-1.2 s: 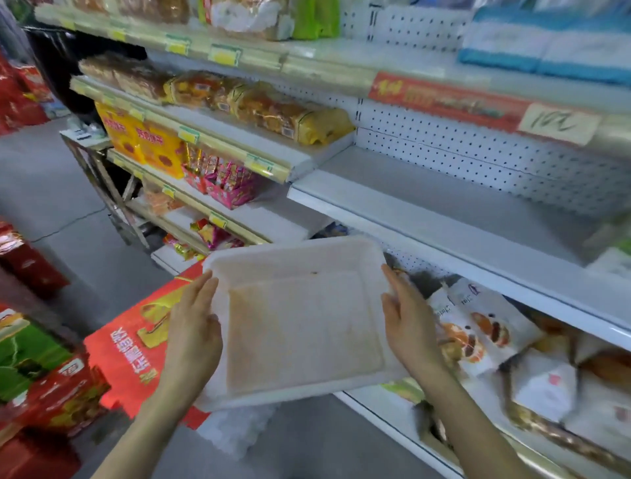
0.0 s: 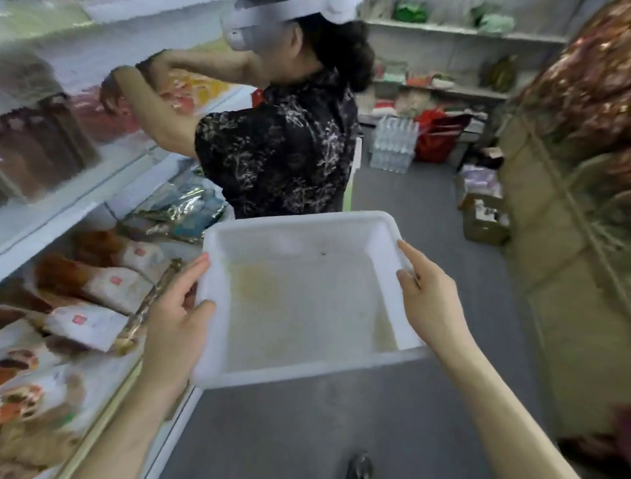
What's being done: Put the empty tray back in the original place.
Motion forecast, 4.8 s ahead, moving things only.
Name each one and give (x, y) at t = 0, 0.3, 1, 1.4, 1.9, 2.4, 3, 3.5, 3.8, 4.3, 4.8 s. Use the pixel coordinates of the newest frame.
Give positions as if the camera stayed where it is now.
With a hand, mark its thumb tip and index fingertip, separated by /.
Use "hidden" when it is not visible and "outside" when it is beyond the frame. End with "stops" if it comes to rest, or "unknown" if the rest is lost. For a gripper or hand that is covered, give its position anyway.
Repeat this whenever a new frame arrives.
white plastic tray: (306, 298) (422, 278) (518, 181) (513, 128) (500, 88) (472, 66) (443, 52) (425, 65) (415, 79) (405, 103) (403, 109)
left hand: (208, 306)/(212, 258) (338, 261)/(348, 223) (453, 175)/(463, 148) (464, 123)/(469, 104) (461, 84)/(466, 71) (441, 67)/(444, 56) (418, 53)/(421, 47) (404, 65)/(405, 63) (395, 80)/(396, 80) (389, 101)/(391, 102) (389, 107)/(390, 108)
right hand: (410, 274)/(402, 239) (523, 279)/(520, 247) (595, 188)/(594, 167) (572, 131)/(574, 118) (542, 88)/(541, 80) (504, 63)/(501, 56) (467, 49)/(468, 46) (445, 64)/(445, 64) (433, 79)/(433, 79) (422, 105)/(422, 107) (419, 111)/(419, 113)

